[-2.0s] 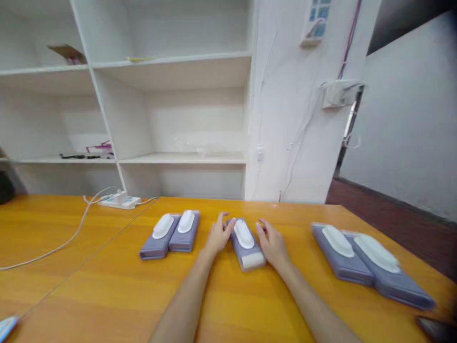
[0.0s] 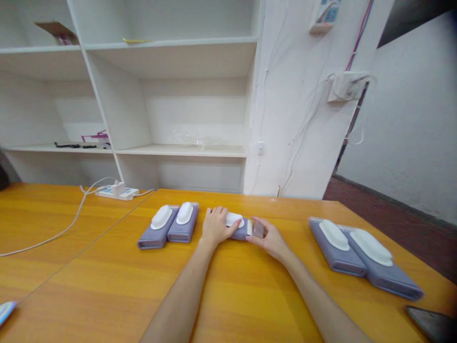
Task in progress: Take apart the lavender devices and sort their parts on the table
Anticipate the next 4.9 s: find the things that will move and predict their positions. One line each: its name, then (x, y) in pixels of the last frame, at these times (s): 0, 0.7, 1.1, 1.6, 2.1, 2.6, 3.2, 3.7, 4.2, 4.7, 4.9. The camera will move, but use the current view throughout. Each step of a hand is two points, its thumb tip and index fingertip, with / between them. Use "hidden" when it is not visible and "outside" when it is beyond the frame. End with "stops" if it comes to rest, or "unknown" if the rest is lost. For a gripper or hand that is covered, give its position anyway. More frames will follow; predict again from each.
small white cylindrical roller: (249, 228) (245, 226) (245, 232) (246, 236) (247, 238) (247, 235) (248, 233) (247, 232) (248, 233) (274, 215) (266, 218)
clear plastic cap: (258, 229) hidden hidden (273, 226) (273, 226) (273, 226) (273, 226) (273, 226) (273, 226) (263, 230) (262, 229)
left hand: (239, 221)/(229, 218) (236, 218)/(225, 216) (233, 219)/(226, 219) (235, 220)/(228, 220) (234, 220)/(227, 220) (235, 218)/(227, 220) (232, 217)/(227, 219) stops
right hand: (248, 237)/(250, 219) (256, 225)/(262, 213) (239, 245)/(247, 230) (239, 247)/(249, 236) (240, 247)/(250, 236) (239, 246)/(251, 233) (238, 244)/(251, 234) (239, 243)/(251, 231) (248, 225)/(250, 222) (271, 217)/(275, 207) (265, 221)/(265, 214)

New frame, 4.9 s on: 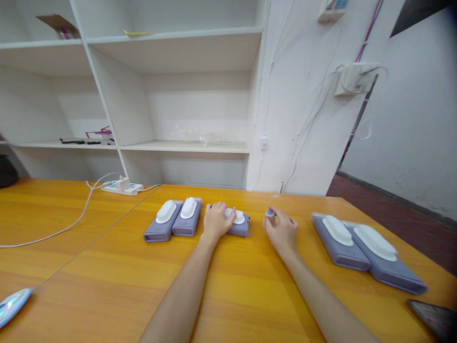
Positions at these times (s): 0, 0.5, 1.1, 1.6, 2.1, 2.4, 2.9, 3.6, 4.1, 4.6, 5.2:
small white cylindrical roller: (270, 213) (267, 219) (258, 219) (260, 220) (259, 225) (258, 228) (256, 225) (259, 224) (259, 223) (265, 221) (274, 217)
clear plastic cap: (266, 223) (266, 223) (257, 216) (257, 228) (256, 233) (256, 234) (256, 232) (258, 228) (258, 226) (265, 223) (274, 219)
left hand: (234, 209)/(228, 212) (234, 209)/(228, 212) (233, 209)/(228, 212) (233, 209)/(228, 212) (234, 209)/(228, 212) (234, 209)/(228, 212) (233, 209)/(228, 212) (232, 207)/(226, 210) (232, 207)/(226, 209) (243, 220)/(233, 209) (244, 218)/(231, 205)
right hand: (269, 216)/(269, 209) (265, 217)/(264, 211) (255, 222)/(256, 214) (257, 219)/(256, 213) (259, 216)/(258, 219) (264, 214)/(259, 217) (252, 222)/(255, 214) (249, 230)/(256, 214) (249, 227)/(259, 213) (260, 218)/(265, 206) (242, 235)/(248, 211)

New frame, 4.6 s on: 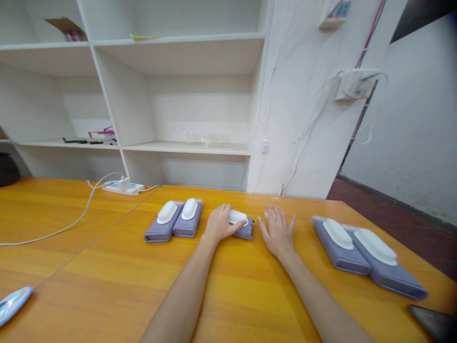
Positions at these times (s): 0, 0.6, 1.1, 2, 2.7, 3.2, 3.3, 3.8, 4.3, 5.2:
lavender device body: (241, 229) (242, 226) (242, 224) (242, 223) (242, 224) (240, 225) (240, 225) (225, 216) (232, 219) (235, 214)
white oval cover: (238, 217) (240, 216) (241, 215) (237, 211) (237, 213) (231, 207) (237, 211) (251, 223) (260, 219) (262, 220)
small white cylindrical roller: (267, 222) (277, 218) stops
clear plastic cap: (267, 224) (277, 219) stops
left hand: (244, 221)/(234, 210) (245, 220)/(232, 207) (249, 227)/(229, 198) (244, 219)/(229, 199) (243, 216)/(232, 203) (238, 209)/(224, 198) (243, 215)/(231, 200) (252, 224)/(248, 210) (247, 220)/(245, 218) (236, 219)/(241, 212)
right hand: (261, 220)/(266, 207) (243, 237)/(249, 213) (245, 234)/(249, 211) (245, 233)/(247, 213) (244, 235)/(247, 214) (241, 234)/(247, 213) (242, 234)/(247, 210) (251, 228)/(246, 214) (264, 225)/(258, 210) (260, 225)/(259, 213)

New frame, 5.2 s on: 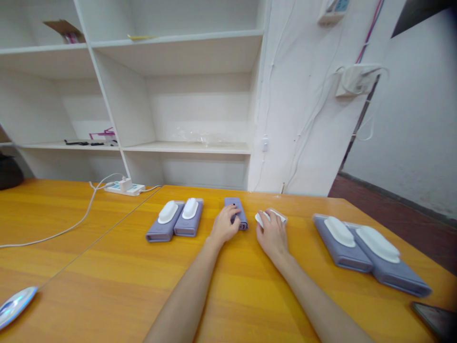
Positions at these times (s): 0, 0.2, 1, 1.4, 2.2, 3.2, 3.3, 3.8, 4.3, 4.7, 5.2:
lavender device body: (236, 213) (236, 213) (241, 216) (243, 211) (237, 217) (248, 237) (248, 235) (252, 237) (250, 236) (251, 232) (251, 230)
white oval cover: (261, 219) (275, 217) stops
left hand: (236, 218)/(241, 211) (238, 215)/(238, 207) (236, 213)/(235, 206) (244, 222)/(240, 210) (234, 229)/(232, 214) (240, 247)/(240, 219) (238, 245)/(241, 220) (236, 240)/(244, 224) (235, 236)/(244, 221) (238, 236)/(246, 217) (237, 231)/(245, 213)
right hand: (261, 223)/(259, 212) (249, 226)/(248, 214) (245, 234)/(245, 215) (253, 226)/(252, 214) (259, 217)/(258, 206) (259, 238)/(256, 236) (259, 241)/(257, 237) (265, 250)/(261, 236) (261, 251)/(262, 239) (262, 245)/(262, 234) (257, 243)/(261, 232)

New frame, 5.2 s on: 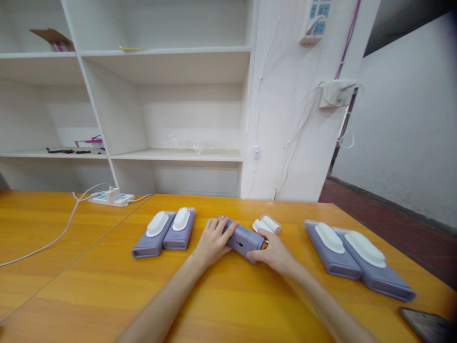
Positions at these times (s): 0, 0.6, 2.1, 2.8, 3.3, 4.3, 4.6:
lavender device body: (243, 240) (242, 240) (242, 227) (243, 227) (252, 234) (260, 229) (261, 229)
left hand: (229, 242)/(236, 223) (227, 241)/(238, 220) (239, 227)/(239, 222) (248, 243)/(233, 217) (244, 244)/(248, 226) (243, 235)/(245, 228) (243, 237)/(245, 228)
right hand: (249, 254)/(253, 242) (249, 253)/(248, 246) (246, 245)/(245, 243) (251, 239)/(247, 236) (255, 233)/(251, 236) (254, 238)/(255, 233) (255, 238)/(255, 235)

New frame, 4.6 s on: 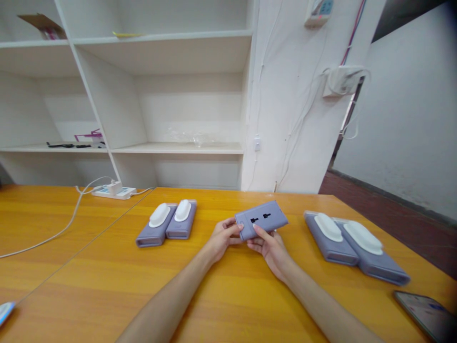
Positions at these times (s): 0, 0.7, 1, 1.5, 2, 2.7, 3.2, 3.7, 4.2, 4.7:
lavender device body: (261, 219) (260, 220) (257, 221) (253, 227) (253, 226) (254, 227) (254, 227) (254, 227) (253, 228) (268, 217)
left hand: (243, 226)/(245, 219) (242, 225)/(241, 222) (242, 230)/(238, 226) (244, 240)/(248, 228) (245, 238)/(249, 228) (248, 243)/(252, 235) (249, 249)/(252, 237) (248, 248)/(251, 234) (249, 252)/(253, 236) (251, 242)/(250, 235)
right hand: (255, 227)/(255, 225) (255, 227)/(253, 226) (254, 228)/(255, 227) (253, 229)/(253, 227) (255, 228)/(255, 230) (257, 230)/(254, 226) (256, 231)/(254, 226) (257, 230)/(253, 226) (257, 234)/(253, 228) (265, 224)/(264, 224)

